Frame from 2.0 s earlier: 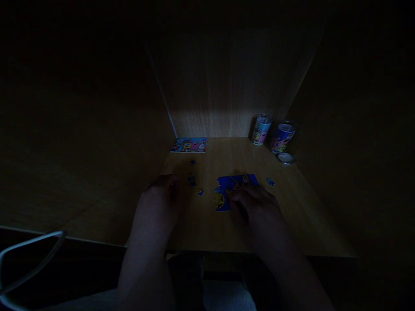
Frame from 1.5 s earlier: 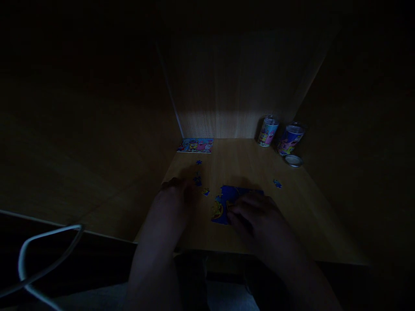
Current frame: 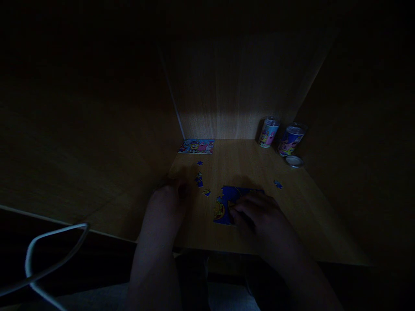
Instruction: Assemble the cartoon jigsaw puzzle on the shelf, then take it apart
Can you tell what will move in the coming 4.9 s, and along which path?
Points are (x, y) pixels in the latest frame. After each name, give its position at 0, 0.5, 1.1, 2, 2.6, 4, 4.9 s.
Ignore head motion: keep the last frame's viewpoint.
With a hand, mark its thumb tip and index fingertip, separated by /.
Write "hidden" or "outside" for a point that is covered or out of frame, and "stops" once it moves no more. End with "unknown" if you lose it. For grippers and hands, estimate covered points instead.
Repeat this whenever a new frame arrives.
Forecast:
dark blue jigsaw piece: (200, 184) (198, 184) (196, 184) hidden hidden hidden (189, 186)
left hand: (185, 188)/(187, 189) (198, 191)/(203, 192) (189, 188)/(194, 186) (191, 185)/(196, 179) (197, 185)/(198, 184) (193, 183)/(198, 182) (200, 163)/(200, 163)
right hand: (235, 212)/(236, 220) (234, 211)/(236, 219) (234, 211)/(235, 219) (235, 211)/(236, 219) (234, 211)/(236, 220) (234, 211)/(235, 219) (245, 198)/(248, 207)

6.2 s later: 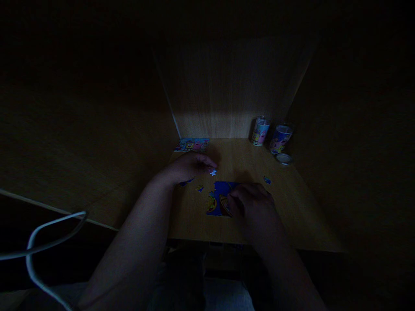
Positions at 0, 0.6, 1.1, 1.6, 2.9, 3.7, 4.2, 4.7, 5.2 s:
small blue jigsaw piece: (213, 172) (214, 177) (213, 182) (212, 187) (212, 181) (212, 179) (209, 173) (210, 172) (206, 160)
left hand: (211, 171)/(216, 170) (213, 177)/(217, 174) (216, 183)/(214, 182) (214, 188)/(214, 188) (215, 179)/(218, 183) (211, 177)/(211, 178) (208, 172)/(208, 174) (209, 171)/(209, 172) (204, 159)/(208, 158)
right hand: (231, 198)/(231, 203) (230, 198)/(232, 203) (230, 197)/(231, 202) (231, 198)/(231, 203) (230, 198)/(232, 204) (229, 198)/(232, 204) (266, 192)/(264, 188) (277, 190)/(280, 194) (242, 197)/(242, 198)

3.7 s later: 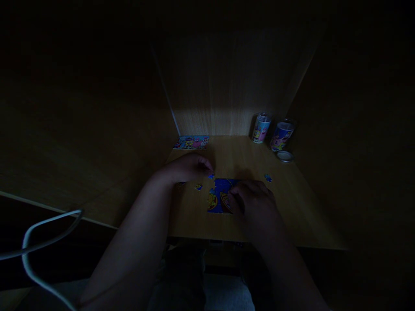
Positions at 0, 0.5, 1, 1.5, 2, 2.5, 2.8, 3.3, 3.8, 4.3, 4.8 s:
small blue jigsaw piece: (211, 176) (209, 171) (210, 169) (206, 157) (206, 170) (206, 170) (206, 170) (206, 170) (207, 170) (215, 173) (218, 182)
blue and yellow jigsaw piece: hidden hidden hidden hidden hidden (188, 168) (189, 168) (200, 172) hidden hidden hidden
left hand: (211, 175)/(211, 176) (208, 170)/(208, 172) (209, 169)/(209, 170) (204, 156)/(207, 156) (204, 162)/(209, 161) unknown
right hand: (230, 195)/(232, 201) (266, 190)/(264, 186) (278, 187)/(281, 192) (243, 195)/(243, 195) stops

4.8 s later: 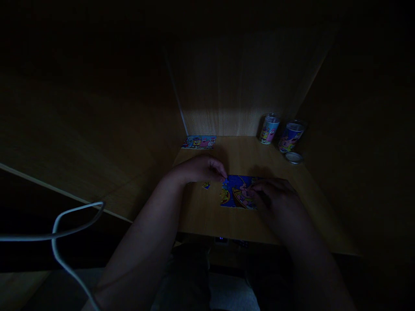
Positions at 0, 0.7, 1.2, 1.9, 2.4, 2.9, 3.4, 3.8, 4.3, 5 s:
blue jigsaw edge piece: (198, 176) (198, 176) (198, 176) (198, 176) (198, 176) (198, 176) (198, 176) (198, 177) (203, 176) (222, 176)
left hand: (224, 182)/(226, 181) (224, 184)/(226, 182) (224, 183)/(226, 182) (224, 184)/(225, 182) (227, 182)/(226, 180) (203, 162)/(199, 163) (205, 172)/(202, 170) (202, 176)/(198, 176) (203, 182)/(204, 177) (220, 175)/(222, 175)

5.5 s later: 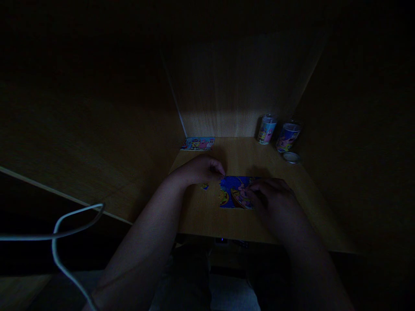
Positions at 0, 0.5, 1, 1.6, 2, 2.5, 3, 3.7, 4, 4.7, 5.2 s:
dark blue jigsaw piece: (189, 181) (189, 181) (189, 181) (189, 181) (188, 181) (194, 181) (199, 177) (214, 178) (218, 178) (221, 177) (222, 176)
left hand: (223, 180)/(224, 179) (223, 179)/(224, 179) (211, 156)/(210, 158) (200, 165)/(193, 166) (194, 182)/(191, 180) (198, 187)/(194, 183) (205, 174)/(193, 180) (212, 178)/(214, 179) (218, 177)/(218, 177) stops
right hand: (250, 191)/(249, 193) (250, 191)/(249, 193) (250, 191)/(249, 193) (260, 186)/(257, 186) (260, 186)/(258, 187) (259, 186)/(257, 186) (258, 186)/(257, 186) (254, 188)/(251, 191) (251, 189)/(250, 192) stops

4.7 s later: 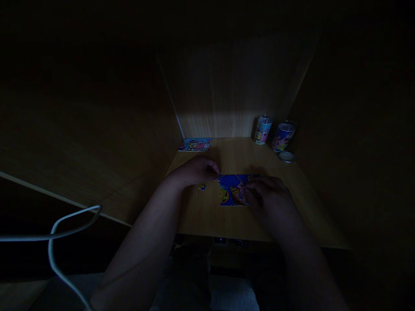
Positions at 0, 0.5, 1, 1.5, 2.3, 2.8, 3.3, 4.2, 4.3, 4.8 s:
blue patterned jigsaw piece: hidden hidden hidden hidden hidden hidden hidden (253, 179) (249, 178) (237, 183)
left hand: (217, 179)/(219, 178) (216, 178)/(219, 178) (204, 157)/(204, 157) (205, 169)/(209, 170) (208, 164)/(209, 166) (208, 164)/(208, 167) (209, 163)/(206, 169) (227, 172)/(228, 171) (231, 178)/(233, 176) (238, 186)/(236, 183)
right hand: (247, 190)/(245, 191) (246, 190)/(245, 191) (246, 190)/(244, 191) (246, 190)/(244, 190) (246, 190)/(244, 190) (288, 187)/(287, 186) (278, 187)/(281, 191) (256, 181)/(261, 185) (252, 182)/(258, 188) (241, 188)/(244, 190)

